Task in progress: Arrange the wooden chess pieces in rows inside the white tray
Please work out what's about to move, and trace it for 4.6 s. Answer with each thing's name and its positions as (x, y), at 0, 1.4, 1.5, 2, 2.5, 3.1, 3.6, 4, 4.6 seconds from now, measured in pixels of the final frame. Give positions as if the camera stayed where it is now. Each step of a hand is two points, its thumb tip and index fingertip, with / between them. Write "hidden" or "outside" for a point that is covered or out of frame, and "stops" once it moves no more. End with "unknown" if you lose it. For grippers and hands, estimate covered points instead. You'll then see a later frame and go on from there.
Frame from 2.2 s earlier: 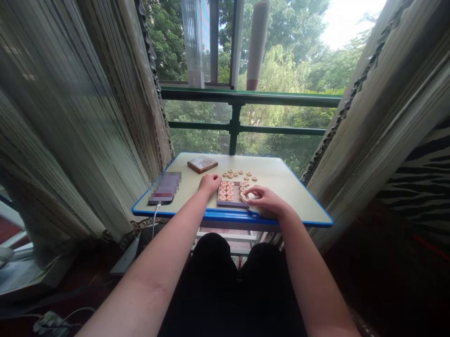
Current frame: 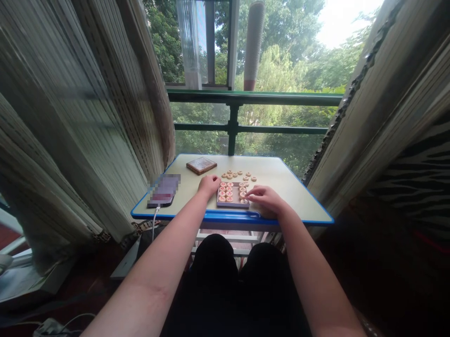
round wooden chess piece with dark character: hidden hidden hidden hidden hidden hidden (241, 172) (240, 174) (230, 171)
left hand: (220, 179)/(219, 182) (220, 180)/(220, 183) (220, 180)/(220, 183) (219, 179)/(220, 182) (212, 175)/(217, 175) (219, 172)/(224, 173) (223, 174)/(227, 172) (223, 173)/(228, 173) (227, 172)/(226, 168)
right hand: (247, 198)/(244, 197) (254, 190)/(249, 186) (254, 189)/(250, 187) (256, 182)/(248, 178) (242, 173)/(232, 169) (238, 173)/(234, 175) (249, 173)/(243, 168) (240, 173)/(239, 174) (231, 172)/(229, 168)

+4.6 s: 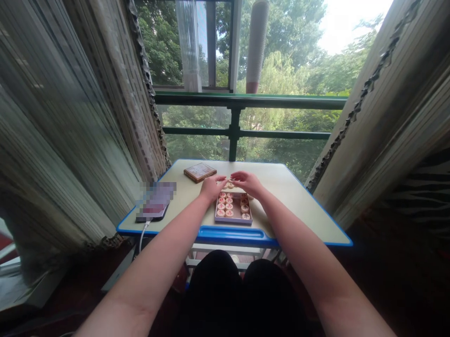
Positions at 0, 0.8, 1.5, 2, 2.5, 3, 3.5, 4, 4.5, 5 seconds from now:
round wooden chess piece with dark character: (231, 180) (230, 177) (236, 181) (248, 211) (247, 213) stops
round wooden chess piece with dark character: hidden hidden hidden (248, 188) (248, 188) (248, 188) (248, 188) (248, 188) (247, 187) (236, 188)
left hand: (227, 181)/(226, 177) (230, 179)/(230, 176) (224, 179)/(226, 178) (226, 186)/(230, 184) (226, 186)/(230, 185) (226, 186)/(229, 185) (224, 185)/(227, 180) (226, 181)/(228, 183) (222, 179)/(225, 181) (231, 185)/(234, 182)
right hand: (231, 182)/(230, 177) (230, 180)/(231, 176) (234, 182)/(237, 180) (249, 217)/(249, 211) (248, 220)/(246, 213) (248, 219)/(245, 216) (251, 214)/(248, 214) (251, 185)/(249, 185) (248, 188)/(248, 187) (239, 190)/(237, 188)

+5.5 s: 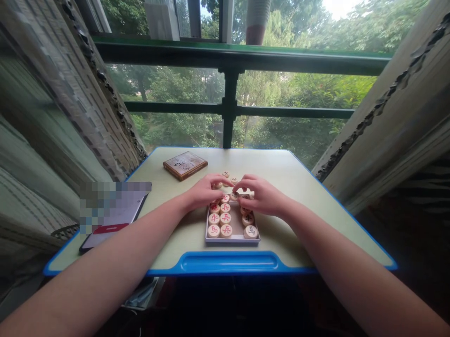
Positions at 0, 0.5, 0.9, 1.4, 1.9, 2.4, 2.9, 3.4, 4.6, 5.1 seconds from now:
round wooden chess piece with dark character: (233, 195) (235, 190) (236, 185) (237, 185) (235, 198) (234, 200) stops
left hand: (223, 194)/(233, 189) (232, 190)/(233, 188) (233, 189)/(235, 189) (233, 190)/(234, 190) (224, 190)/(228, 192) (222, 189)/(227, 189) (220, 185)/(225, 186) (234, 195)/(226, 195) (219, 186)/(224, 190) (215, 184)/(222, 190)
right hand: (240, 199)/(233, 194) (240, 193)/(234, 188) (240, 189)/(235, 181) (237, 189)/(236, 184) (238, 200)/(235, 195) (235, 201)/(233, 195) (238, 198)/(234, 199) (238, 201)/(234, 204) stops

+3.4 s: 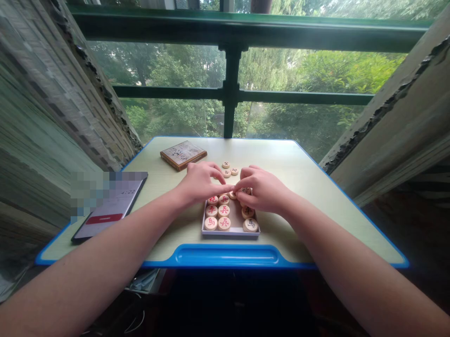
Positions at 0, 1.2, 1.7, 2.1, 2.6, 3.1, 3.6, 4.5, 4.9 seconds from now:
round wooden chess piece with dark character: hidden hidden hidden (239, 173) (239, 173) (239, 173) (239, 173) (244, 176) (249, 169)
left hand: (234, 186)/(225, 186) (217, 176)/(224, 180) (214, 174)/(221, 180) (211, 174)/(218, 179) (210, 170)/(220, 165) (209, 169)/(217, 169) (210, 171)/(216, 167) (231, 167)/(226, 156) (228, 167)/(227, 160)
right hand: (237, 192)/(234, 195) (239, 195)/(232, 198) (236, 194)/(236, 198) (234, 194)/(236, 197) (242, 168)/(235, 170) (247, 172)/(241, 172) (267, 171)/(254, 161) (243, 174)/(241, 170) (249, 169)/(246, 166)

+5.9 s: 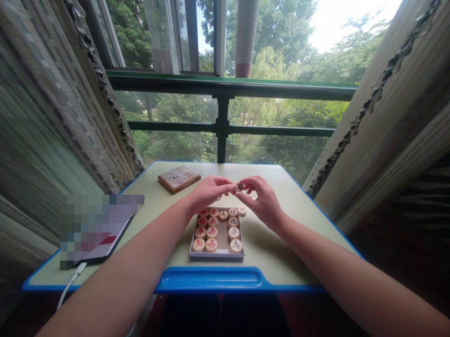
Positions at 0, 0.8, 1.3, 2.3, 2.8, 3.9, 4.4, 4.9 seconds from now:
round wooden chess piece with dark character: (238, 188) (226, 205) (222, 212) stops
round wooden chess piece with dark character: hidden hidden hidden (209, 190) (214, 188) (208, 186) (211, 185) (233, 192)
left hand: (239, 185)/(237, 189) (227, 204)/(228, 202) (215, 199)/(220, 201) (212, 187)/(214, 188) (214, 190)/(219, 187) (213, 188)/(211, 184) (215, 186)/(215, 175) (235, 198)/(235, 187)
right hand: (236, 192)/(239, 184) (224, 211)/(227, 204) (223, 211)/(223, 208) (223, 214)/(222, 210) (229, 206)/(225, 204) (259, 187)/(254, 188) (251, 189)/(248, 188) (236, 195)/(234, 190)

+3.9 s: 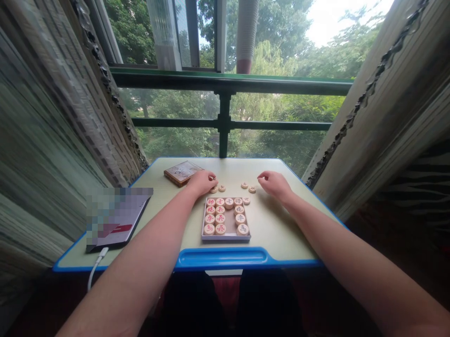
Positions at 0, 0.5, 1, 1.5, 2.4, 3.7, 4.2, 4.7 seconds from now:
round wooden chess piece with dark character: (213, 180) (216, 178) (238, 183) (237, 204) (232, 213) stops
left hand: (217, 182)/(215, 178) (220, 179)/(219, 169) (240, 188)/(239, 179) (233, 171)/(229, 176) (236, 178)/(231, 182) stops
right hand: (261, 179)/(256, 181) (254, 181)/(251, 180) (241, 185)/(239, 182) (235, 205)/(235, 201) (229, 216)/(230, 212) (234, 218)/(226, 221) (227, 227)/(227, 223) (231, 220)/(233, 225)

